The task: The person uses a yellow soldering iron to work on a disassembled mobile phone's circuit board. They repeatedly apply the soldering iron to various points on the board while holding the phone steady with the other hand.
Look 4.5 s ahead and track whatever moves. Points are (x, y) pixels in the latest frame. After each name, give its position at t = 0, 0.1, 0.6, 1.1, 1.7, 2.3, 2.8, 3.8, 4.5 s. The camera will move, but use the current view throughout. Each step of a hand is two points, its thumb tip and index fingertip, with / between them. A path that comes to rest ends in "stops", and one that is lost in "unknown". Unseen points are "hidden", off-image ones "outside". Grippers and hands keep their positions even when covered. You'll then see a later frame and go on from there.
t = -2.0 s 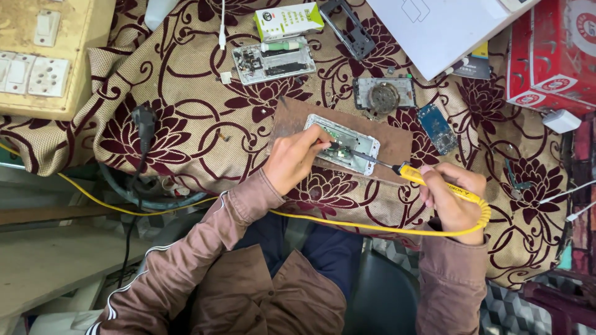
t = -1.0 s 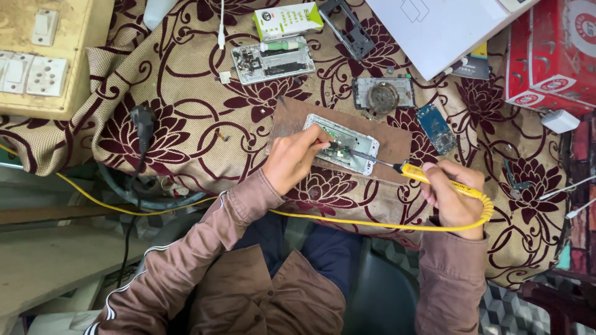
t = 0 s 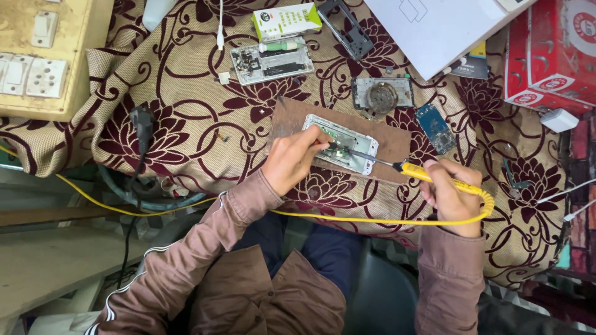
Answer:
yellow soldering iron: (413, 170) (413, 170) (409, 173) (408, 172) (409, 168) (411, 169) (409, 168) (403, 173) (394, 176)
right hand: (431, 165)/(422, 179) (430, 164)/(421, 178) (417, 176)/(415, 175) (412, 179)/(413, 166) (418, 164)/(415, 174) (421, 163)/(418, 177) (415, 171)/(413, 169) (405, 177)/(405, 171) (396, 181)/(397, 179)

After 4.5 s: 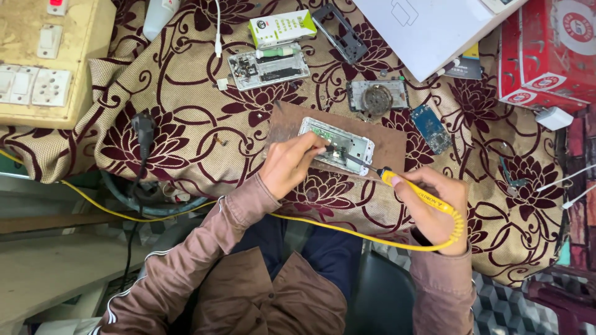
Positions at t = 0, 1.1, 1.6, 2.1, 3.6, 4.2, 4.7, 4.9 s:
yellow soldering iron: (393, 180) (383, 186) (379, 187) (380, 190) (386, 183) stops
right hand: (396, 184)/(397, 183) (381, 191)/(389, 192) (378, 192)/(383, 192) (382, 189)/(387, 192) (390, 183)/(398, 184) (387, 185)/(393, 191) (387, 183)/(394, 182) (385, 184)/(391, 186)

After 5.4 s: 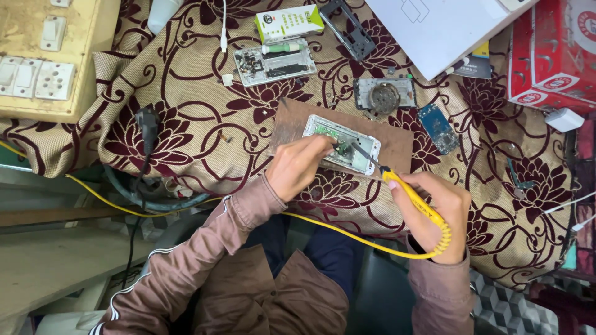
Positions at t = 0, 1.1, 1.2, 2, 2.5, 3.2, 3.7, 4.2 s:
right hand: (394, 183)/(401, 178) (391, 188)/(398, 185) (393, 189)/(400, 186) (393, 189)/(398, 186) (395, 187)/(401, 188) (391, 189)/(396, 196) (387, 188)/(394, 194) (400, 177)/(404, 191)

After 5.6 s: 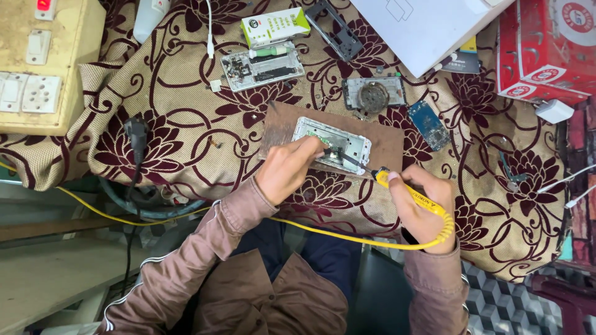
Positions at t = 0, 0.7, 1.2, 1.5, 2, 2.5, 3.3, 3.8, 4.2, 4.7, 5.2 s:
left hand: (313, 154)/(316, 148) (313, 155)/(318, 147) (313, 155)/(319, 147) (314, 155)/(318, 147) (314, 154)/(318, 148) (312, 152)/(319, 146) (312, 149)/(314, 145) (314, 148)/(321, 135) (305, 148)/(318, 131) (317, 147)/(315, 134) (309, 144)/(317, 136)
right hand: (393, 175)/(399, 190) (385, 184)/(392, 186) (381, 193)/(385, 183) (387, 176)/(394, 188) (381, 185)/(387, 183) (380, 191)/(386, 181) (387, 178)/(394, 186) (381, 179)/(387, 190) (382, 179)/(387, 189) (384, 176)/(389, 183) (383, 178)/(389, 189)

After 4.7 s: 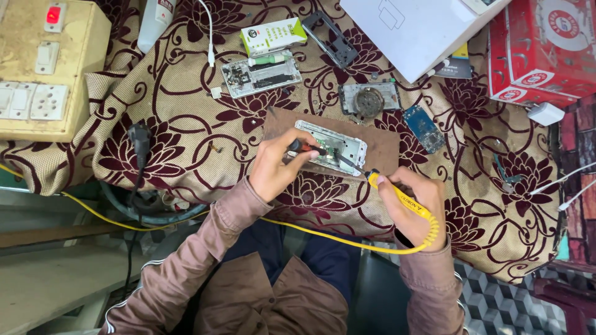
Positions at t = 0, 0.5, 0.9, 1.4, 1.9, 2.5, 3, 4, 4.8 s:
yellow soldering iron: (379, 181) (378, 180) (380, 183) (379, 182) (380, 183) (389, 181) (388, 181) (383, 183) (392, 181)
right hand: (381, 181)/(386, 188) (379, 182)/(385, 193) (380, 181)/(386, 190) (379, 181)/(384, 190) (385, 181)/(390, 187) (399, 175)/(396, 190) (397, 176)/(395, 190) (386, 180)/(394, 188) (402, 174)/(397, 189)

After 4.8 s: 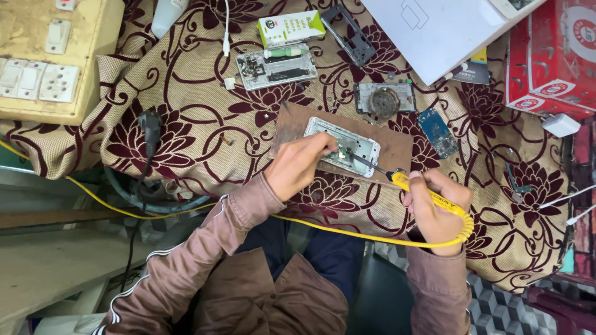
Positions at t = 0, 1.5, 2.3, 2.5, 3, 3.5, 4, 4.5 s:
yellow soldering iron: (402, 181) (391, 181) (392, 185) (392, 186) (377, 196) stops
right hand: (414, 175)/(407, 190) (397, 181)/(400, 185) (399, 184)/(403, 189) (400, 184)/(402, 190) (374, 207)/(377, 195) (384, 192)/(390, 207) (382, 193)/(387, 203) (374, 204)/(381, 198)

